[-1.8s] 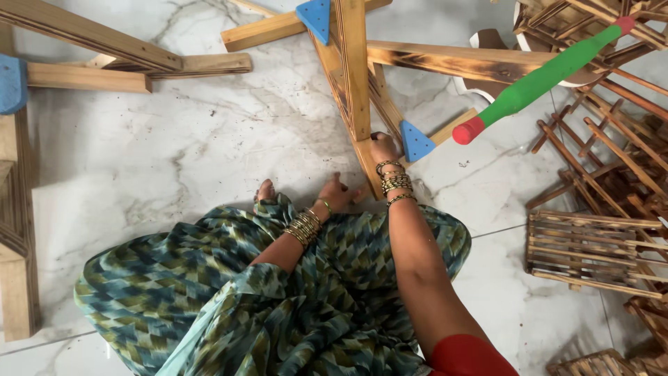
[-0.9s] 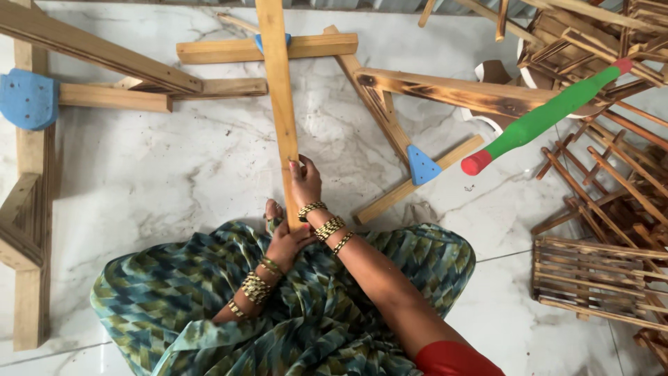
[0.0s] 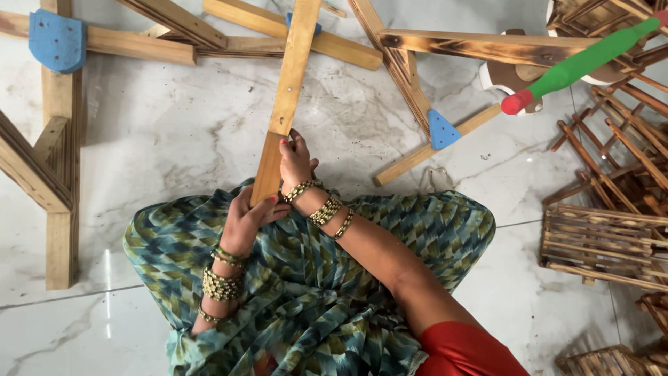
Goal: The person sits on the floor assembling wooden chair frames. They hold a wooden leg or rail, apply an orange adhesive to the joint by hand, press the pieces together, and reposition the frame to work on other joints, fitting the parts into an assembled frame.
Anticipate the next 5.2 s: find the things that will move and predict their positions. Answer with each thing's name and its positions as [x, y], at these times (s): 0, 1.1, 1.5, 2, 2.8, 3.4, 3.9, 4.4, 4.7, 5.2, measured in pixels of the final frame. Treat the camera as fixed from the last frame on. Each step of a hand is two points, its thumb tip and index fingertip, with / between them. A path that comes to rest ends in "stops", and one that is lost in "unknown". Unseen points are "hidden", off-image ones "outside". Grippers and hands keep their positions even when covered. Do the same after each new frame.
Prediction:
wooden frame with paint-flecked green handle: [291, 75] [308, 108] [312, 129] [324, 138] [319, 156] [310, 133] [313, 140] [314, 148] [314, 155] [309, 152]
orange-stained rag: hidden [284, 159] [289, 203] [311, 223] [302, 196] [303, 172] [306, 158] [298, 181] [302, 204] [287, 197]
left hand: [271, 197]/[273, 188] [263, 197]/[260, 177] [262, 210]/[264, 184] [297, 208]/[285, 189] [289, 238]/[282, 222] [280, 229]/[271, 215] [285, 237]/[281, 228] [283, 247]/[277, 235] [282, 253]/[277, 241] [275, 251]/[267, 237]
right hand: [281, 133]/[284, 122] [284, 156]/[278, 157] [287, 194]/[283, 191] [312, 214]/[314, 210] [310, 197]/[303, 192] [311, 113]/[305, 115] [310, 138]/[301, 139] [303, 187]/[293, 179] [307, 195]/[298, 185] [301, 193]/[289, 191]

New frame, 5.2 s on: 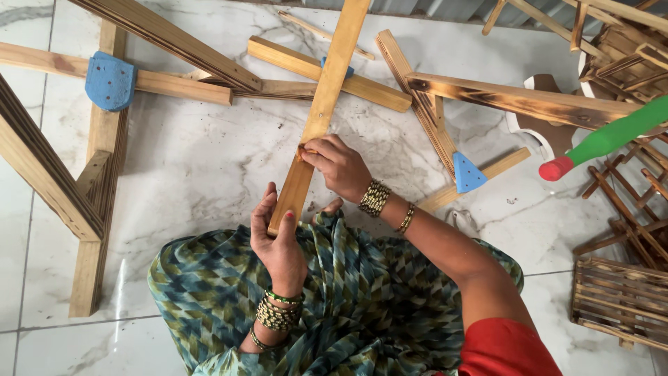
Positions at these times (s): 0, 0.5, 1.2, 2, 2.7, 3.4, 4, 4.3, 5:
wooden frame with paint-flecked green handle: [327, 96] [326, 99] [319, 122] [327, 131] [334, 132] [325, 145] [365, 176] [371, 148] [363, 157]
orange-stained rag: [302, 153] outside [317, 90] [267, 260] [331, 178] [352, 190] [370, 207] [376, 170] [365, 166]
left hand: [288, 214]/[278, 197] [292, 213]/[285, 199] [278, 223]/[263, 202] [257, 226]/[286, 202] [266, 232]/[271, 204] [296, 225]/[277, 200] [332, 234]/[305, 212] [332, 194]/[306, 181] [312, 210]/[289, 195]
right hand: [318, 153]/[305, 149] [359, 21]/[343, 9] [326, 93]/[316, 92] [287, 257]/[274, 257] [333, 173]/[328, 171] [363, 196]/[358, 185] [350, 197]/[356, 188] [360, 172]/[364, 170] [362, 168]/[361, 164]

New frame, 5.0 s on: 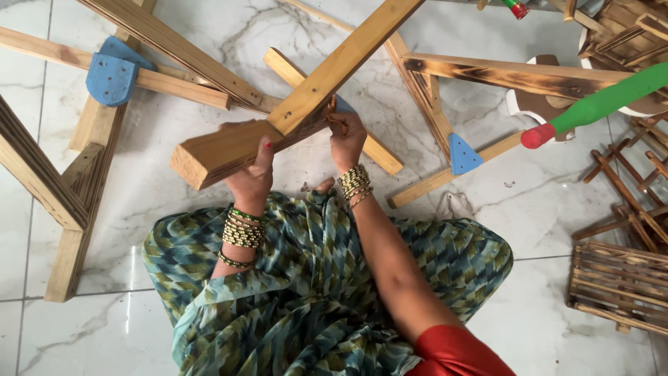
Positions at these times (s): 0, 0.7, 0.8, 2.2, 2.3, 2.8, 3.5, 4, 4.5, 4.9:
wooden frame with paint-flecked green handle: [318, 89] [313, 92] [312, 90] [308, 95] [308, 100] [317, 113] [356, 90] [348, 90] [345, 75] [346, 82]
orange-stained rag: [333, 113] [325, 129] [315, 144] [251, 141] [227, 149] [254, 168] [359, 101] [350, 114] [353, 99] [346, 116]
left hand: [270, 139]/[250, 127] [267, 140]/[249, 131] [268, 140]/[249, 130] [168, 182]/[191, 124] [174, 177]/[203, 124] [179, 189]/[219, 150] [230, 173]/[245, 162] [221, 178]/[237, 168] [219, 163]/[239, 153] [217, 174]/[236, 163]
right hand: [332, 118]/[330, 113] [317, 128]/[329, 123] [311, 138]/[320, 135] [268, 164]/[253, 143] [244, 178]/[224, 162] [249, 199]/[237, 196] [348, 118]/[353, 112] [347, 117]/[346, 115] [355, 103]/[352, 100] [343, 130]/[342, 126]

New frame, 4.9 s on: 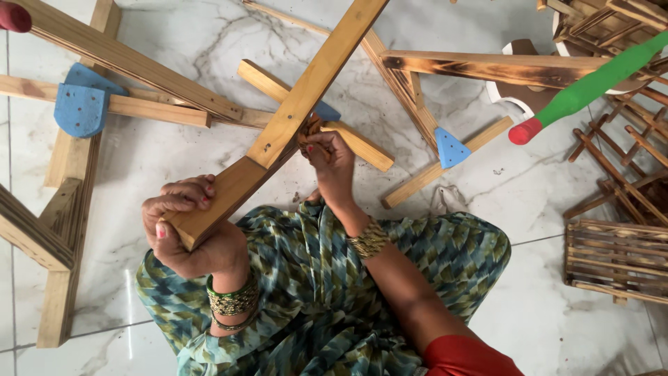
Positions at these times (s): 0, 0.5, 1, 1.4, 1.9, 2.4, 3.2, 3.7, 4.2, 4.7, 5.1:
wooden frame with paint-flecked green handle: [297, 104] [287, 122] [294, 124] [292, 121] [296, 118] [299, 118] [293, 126] [287, 131] [275, 131] [288, 122] [288, 125]
orange-stained rag: [310, 132] [336, 81] [311, 110] [291, 133] [267, 161] outside hidden hidden [348, 44] [349, 47] [349, 50]
left hand: [162, 226]/[185, 208] [155, 244]/[179, 225] [161, 254]/[183, 233] [160, 261]/[182, 241] [160, 265]/[185, 245] [165, 268]/[190, 246] [156, 276]/[183, 255] [150, 281]/[176, 259] [115, 266]/[144, 251] [135, 252]/[163, 239] [137, 258]/[166, 245]
right hand: [309, 146]/[307, 143] [344, 68]/[333, 76] [281, 165]/[265, 157] [345, 28]/[340, 27] [289, 172]/[266, 170] outside [379, 2]/[365, 5] [306, 103]/[295, 102] [355, 65]/[349, 42] [350, 82]/[353, 84] [363, 71]/[362, 73]

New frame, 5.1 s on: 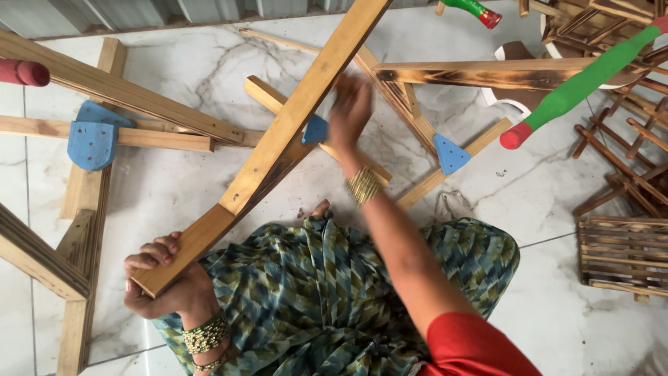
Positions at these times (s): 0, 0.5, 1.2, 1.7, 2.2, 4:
orange-stained rag: [326, 64] [327, 67] [257, 157] [208, 220] [180, 289] hidden
left hand: [129, 283]/[158, 268] [132, 274]/[159, 260] [141, 283]/[163, 266] [147, 282]/[170, 258] [156, 279]/[167, 232] [125, 251]/[123, 241]

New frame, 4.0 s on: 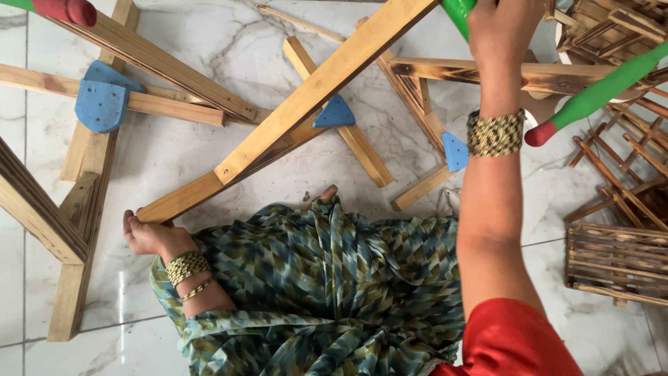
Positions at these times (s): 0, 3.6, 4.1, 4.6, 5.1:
wooden frame with paint-flecked green handle: [287, 115] [319, 113] [335, 123] [324, 130] [333, 110]
orange-stained rag: hidden hidden [496, 159] [478, 177] [372, 115]
left hand: [128, 219]/[126, 209] [413, 63]/[382, 26] [419, 71]/[390, 38] [391, 74]/[379, 57] [363, 75]/[361, 64]

